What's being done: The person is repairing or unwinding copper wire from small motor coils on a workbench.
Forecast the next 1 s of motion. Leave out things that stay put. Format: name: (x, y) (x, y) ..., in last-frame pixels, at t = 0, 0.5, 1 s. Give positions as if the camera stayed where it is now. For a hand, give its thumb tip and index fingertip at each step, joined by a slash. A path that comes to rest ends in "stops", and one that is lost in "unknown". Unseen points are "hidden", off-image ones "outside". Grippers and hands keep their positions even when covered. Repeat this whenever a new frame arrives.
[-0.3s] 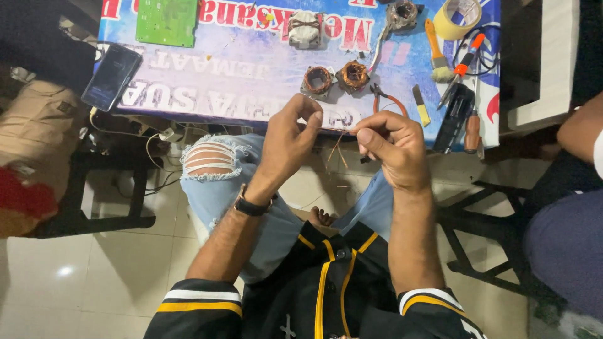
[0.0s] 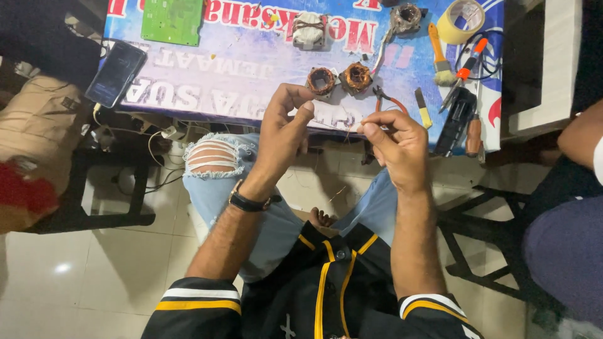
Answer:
thin copper wire: (339, 131) (329, 112) (294, 94)
left hand: (310, 104)/(313, 96) (280, 89)/(301, 90) (244, 81)/(274, 87)
right hand: (365, 124)/(365, 120) (435, 106)/(429, 108) (490, 120)/(485, 122)

